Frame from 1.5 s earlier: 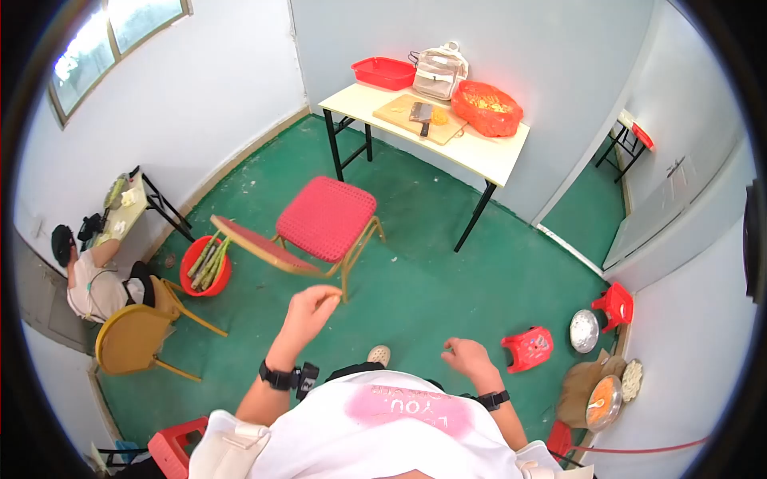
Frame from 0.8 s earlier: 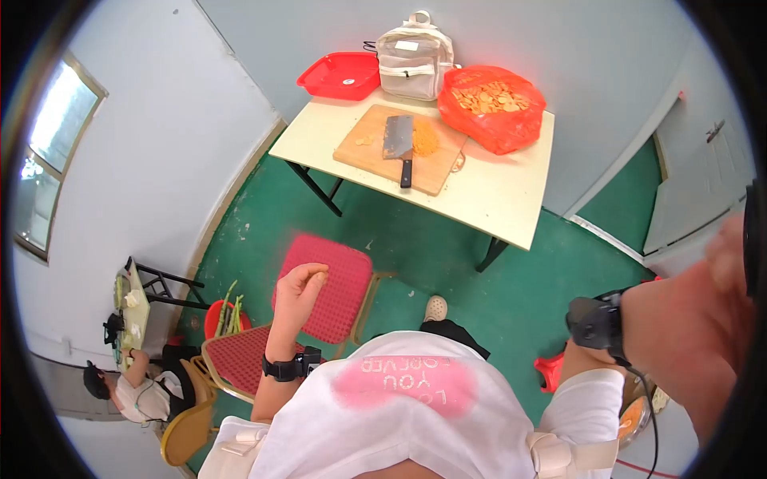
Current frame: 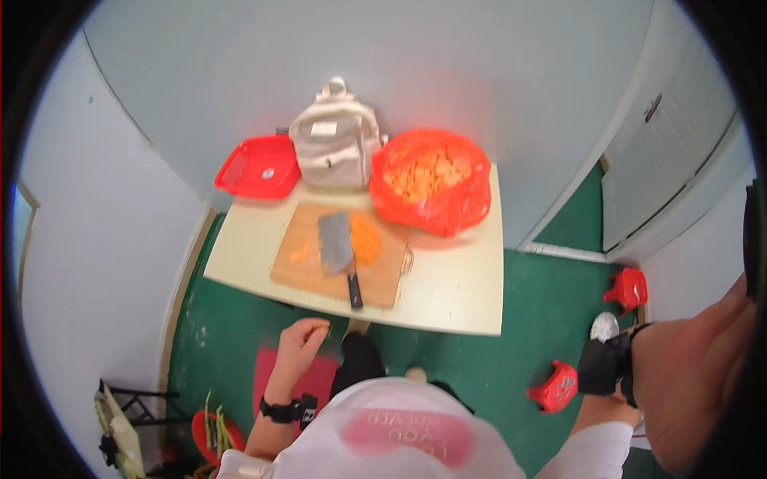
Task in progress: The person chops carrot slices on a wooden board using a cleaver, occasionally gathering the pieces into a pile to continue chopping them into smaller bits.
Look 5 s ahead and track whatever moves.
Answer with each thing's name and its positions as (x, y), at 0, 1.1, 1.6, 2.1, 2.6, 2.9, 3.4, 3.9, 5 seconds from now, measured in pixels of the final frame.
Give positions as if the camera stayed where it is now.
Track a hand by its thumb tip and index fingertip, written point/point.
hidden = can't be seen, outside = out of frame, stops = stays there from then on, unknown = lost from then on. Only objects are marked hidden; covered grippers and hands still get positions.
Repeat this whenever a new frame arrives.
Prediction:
steel cleaver with black handle: (338, 248) (339, 245) (342, 219) (348, 228) (352, 236) (344, 238) (342, 234) (331, 239) (322, 234)
left hand: (319, 330)/(322, 324) (308, 258)/(312, 249) (318, 255)/(321, 248) (322, 246)/(324, 240) (331, 239)/(333, 237) (327, 242)/(328, 240) (330, 248)/(331, 242) (331, 250)/(334, 244) (330, 260)/(335, 252)

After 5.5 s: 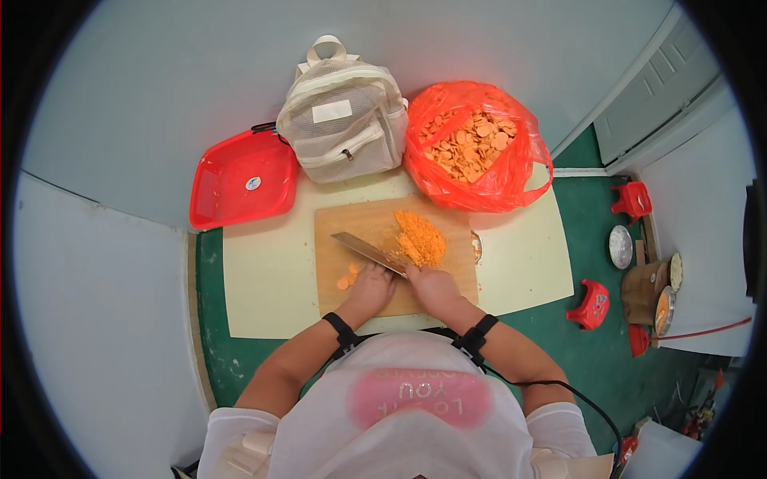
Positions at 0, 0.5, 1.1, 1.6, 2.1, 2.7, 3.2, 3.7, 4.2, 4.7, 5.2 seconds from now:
steel cleaver with black handle: (372, 253) (370, 248) (414, 251) (419, 255) (426, 254) (430, 259) (428, 260) (428, 260) (396, 257) (394, 246) (379, 251)
left hand: (394, 282)/(393, 267) (392, 282)/(392, 269) (324, 188)/(324, 184) (321, 196)/(325, 188) (334, 195)/(332, 193) (361, 210)/(358, 210) (344, 192)/(345, 188) (350, 194)/(351, 190) (388, 266)/(389, 260) stops
right hand: (417, 284)/(415, 277) (412, 277)/(411, 271) (438, 293)/(441, 280) (441, 296)/(445, 284) (448, 299)/(451, 289) (451, 304)/(454, 293) (450, 305)/(451, 294) (450, 303)/(452, 292) (426, 288)/(425, 279) (428, 279)/(426, 271) (422, 283)/(420, 276)

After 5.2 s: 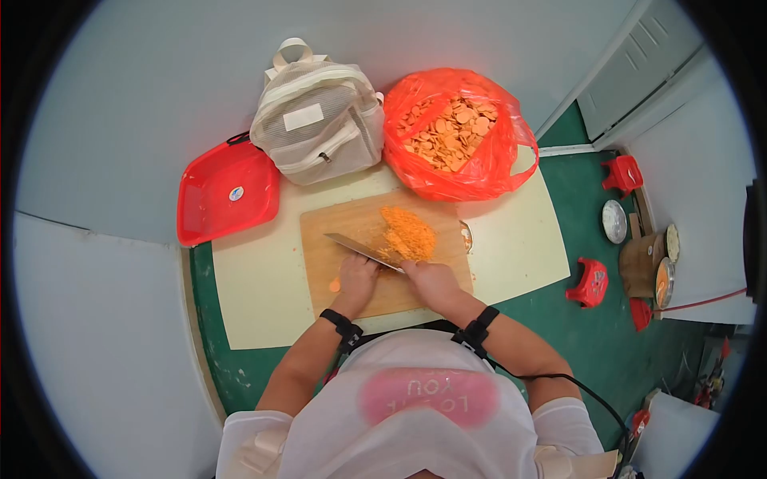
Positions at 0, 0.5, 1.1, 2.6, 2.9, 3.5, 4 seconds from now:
right hand: (413, 279)/(410, 272) (404, 273)/(404, 268) (405, 271)/(404, 265) (400, 271)/(400, 268) stops

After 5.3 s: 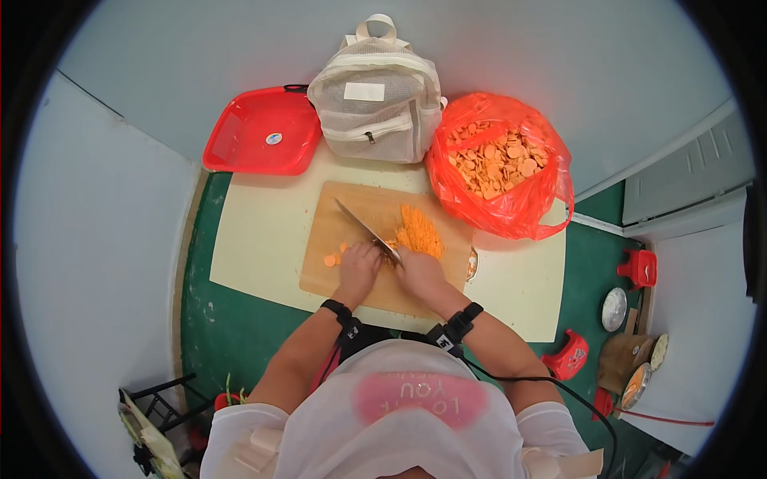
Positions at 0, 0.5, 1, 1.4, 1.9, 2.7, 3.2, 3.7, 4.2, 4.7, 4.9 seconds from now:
steel cleaver with black handle: (369, 231) (368, 232) (372, 232) (377, 233) (378, 231) (398, 230) (393, 228) (384, 228) (382, 233) (382, 239) (373, 234)
right hand: (400, 264)/(403, 259) (398, 265)/(400, 261) (401, 269)/(403, 264) (403, 271)/(405, 266) (403, 268)/(406, 261) (418, 272)/(424, 266) (413, 270)/(420, 265) (407, 266)/(412, 262) (406, 270)/(411, 267) stops

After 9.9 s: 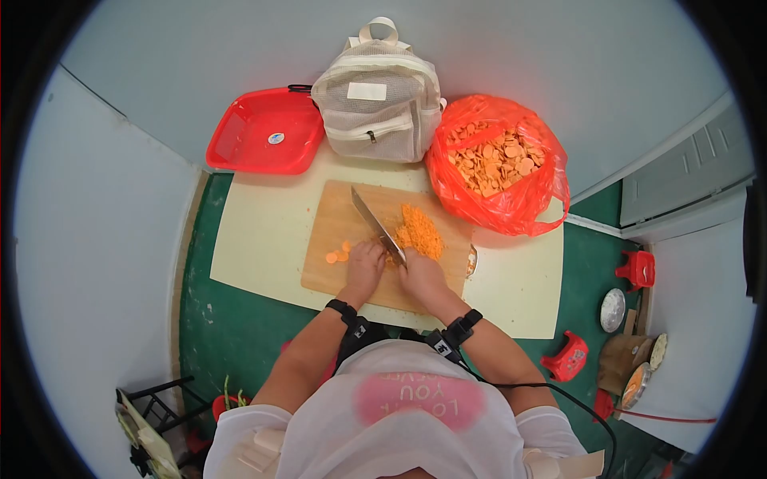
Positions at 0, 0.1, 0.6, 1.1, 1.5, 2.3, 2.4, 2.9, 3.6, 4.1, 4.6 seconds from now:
left hand: (383, 256)/(383, 252) (384, 256)/(383, 252) (374, 256)/(373, 251) (383, 255)/(380, 254) (381, 256)/(380, 251) (368, 259)/(343, 234) (372, 270)/(354, 237) (373, 261)/(373, 253) stops

